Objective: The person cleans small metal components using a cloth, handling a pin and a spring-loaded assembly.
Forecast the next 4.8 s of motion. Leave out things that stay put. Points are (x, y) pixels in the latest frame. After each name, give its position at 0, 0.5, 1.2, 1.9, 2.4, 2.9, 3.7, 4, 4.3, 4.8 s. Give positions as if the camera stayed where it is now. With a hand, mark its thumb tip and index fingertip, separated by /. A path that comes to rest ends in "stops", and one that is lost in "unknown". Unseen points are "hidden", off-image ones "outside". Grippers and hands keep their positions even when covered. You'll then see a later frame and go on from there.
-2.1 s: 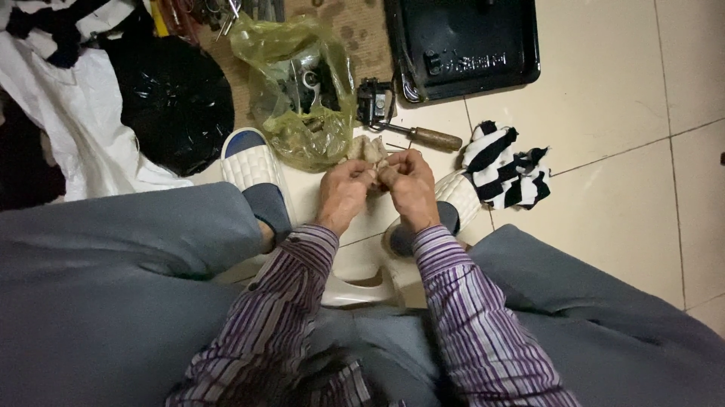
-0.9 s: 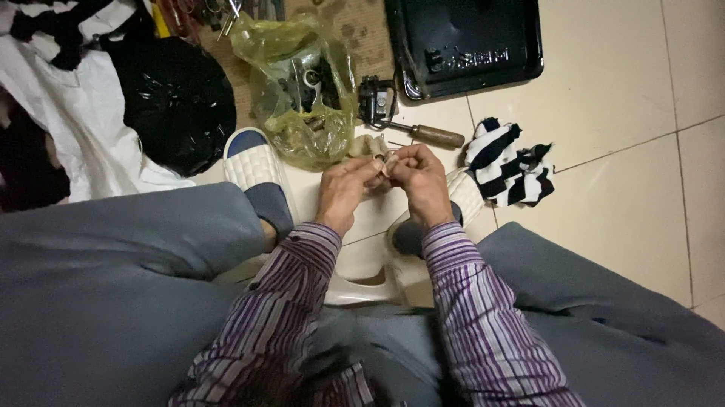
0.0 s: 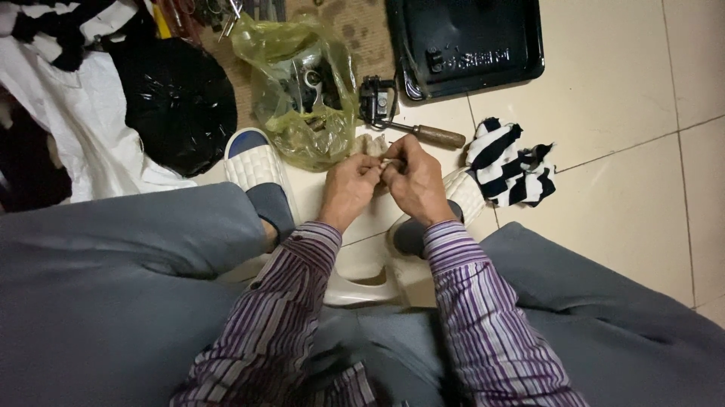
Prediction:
beige cleaning cloth: (369, 147) (373, 150) (374, 152) (368, 154) (369, 169) (367, 172) (383, 193) stops
small dark metal ring part: (380, 164) (380, 166) (380, 171) (387, 171) (392, 172) hidden hidden hidden hidden (402, 172)
left hand: (381, 169)/(382, 163) (373, 162)/(374, 160) (373, 171)/(372, 167) (373, 178)/(374, 176) (375, 211)/(379, 208) (358, 197)/(352, 197) (351, 148)/(342, 156) (337, 139)/(336, 159) (349, 148)/(335, 156) (358, 146)/(343, 157)
right hand: (390, 169)/(387, 157) (391, 166)/(397, 151) (388, 174)/(391, 163) (386, 178)/(382, 176) (396, 177)/(393, 174) (387, 189)/(386, 188) (373, 203)/(370, 203) (379, 199)/(375, 201) (392, 185)/(388, 186) (406, 172)/(401, 172)

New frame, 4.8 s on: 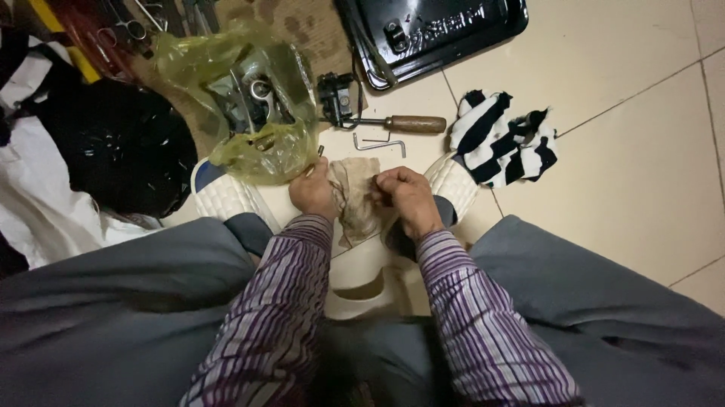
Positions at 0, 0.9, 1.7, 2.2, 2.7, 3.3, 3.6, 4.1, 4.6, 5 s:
small dark metal ring part: (375, 181) (393, 144) (396, 171) (405, 174) (418, 179) (423, 177) (421, 177) (421, 170) (425, 172) (419, 178)
short steel bolt: (318, 154) (379, 148) (381, 165) (395, 175) (409, 178) (413, 176) (411, 176) (411, 170) (417, 173) (414, 177)
left hand: (327, 156)/(316, 167) (387, 159)/(371, 156) (396, 190)/(377, 166) (408, 193)/(392, 168) (414, 194)/(402, 158) (414, 186)/(407, 155) (415, 187)/(410, 153) (410, 180)/(404, 148) (414, 179)/(409, 150) (414, 184)/(413, 158)
right hand: (379, 181)/(374, 181) (397, 146)/(394, 145) (398, 175)/(403, 144) (413, 184)/(418, 155) (424, 186)/(428, 156) (427, 186)/(429, 153) (429, 181)/(427, 155) (429, 186)/(423, 152) (421, 188)/(416, 155) (420, 188)/(415, 167)

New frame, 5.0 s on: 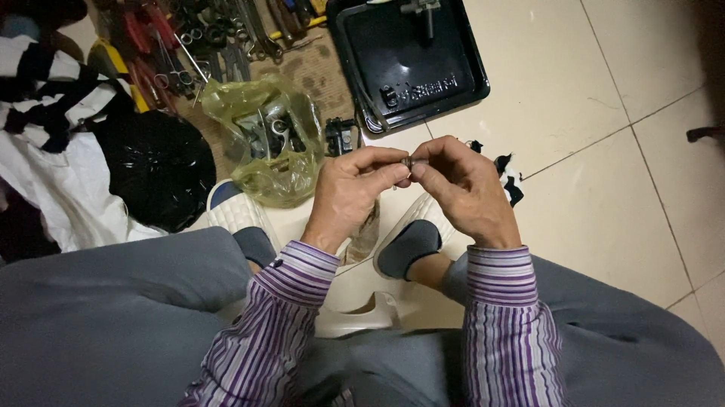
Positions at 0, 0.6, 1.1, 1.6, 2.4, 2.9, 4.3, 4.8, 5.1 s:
short steel bolt: (408, 163) (355, 109) (300, 96) (231, 81) (190, 52) (238, 50) (398, 69) hidden hidden
black metal assembly with cable: (341, 135) (341, 135) (341, 135) (336, 124) (330, 118) (356, 46) (620, 118) (591, 69) (511, 66)
left hand: (408, 169)/(407, 152) (345, 112)/(344, 104) (54, 33)/(98, 10) (172, 76)/(202, 69) outside/(200, 3) (196, 66)/(236, 60) (396, 63)/(392, 68) (407, 74)/(405, 77) (404, 74)/(405, 79)
right hand: (412, 168)/(408, 156) (468, 126)/(463, 118) (391, 182)/(388, 184) (348, 149)/(363, 152) (327, 153)/(338, 133) (397, 100)/(387, 47) (598, 213)/(620, 165) (548, 155)/(561, 118) (506, 142)/(518, 120)

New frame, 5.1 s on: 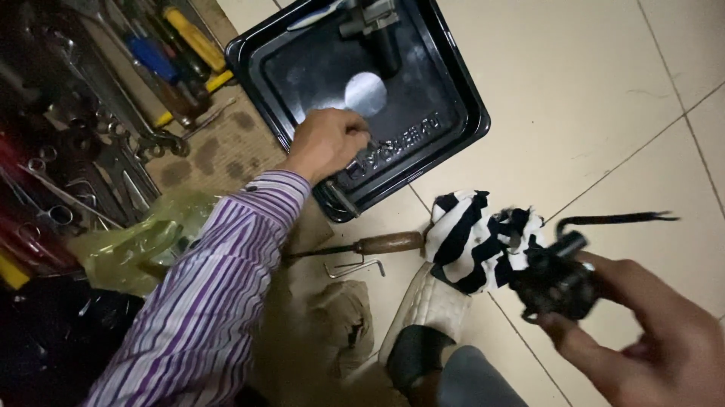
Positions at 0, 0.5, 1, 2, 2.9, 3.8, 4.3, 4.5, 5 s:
black metal assembly with cable: (555, 283) (463, 247) (461, 238) outside hidden hidden outside hidden outside
left hand: (364, 137)/(368, 136) (349, 127)/(352, 121) (417, 176)/(413, 171) outside outside outside outside outside outside
right hand: (541, 316)/(556, 270) (458, 275)/(470, 231) (450, 265)/(465, 221) outside unknown

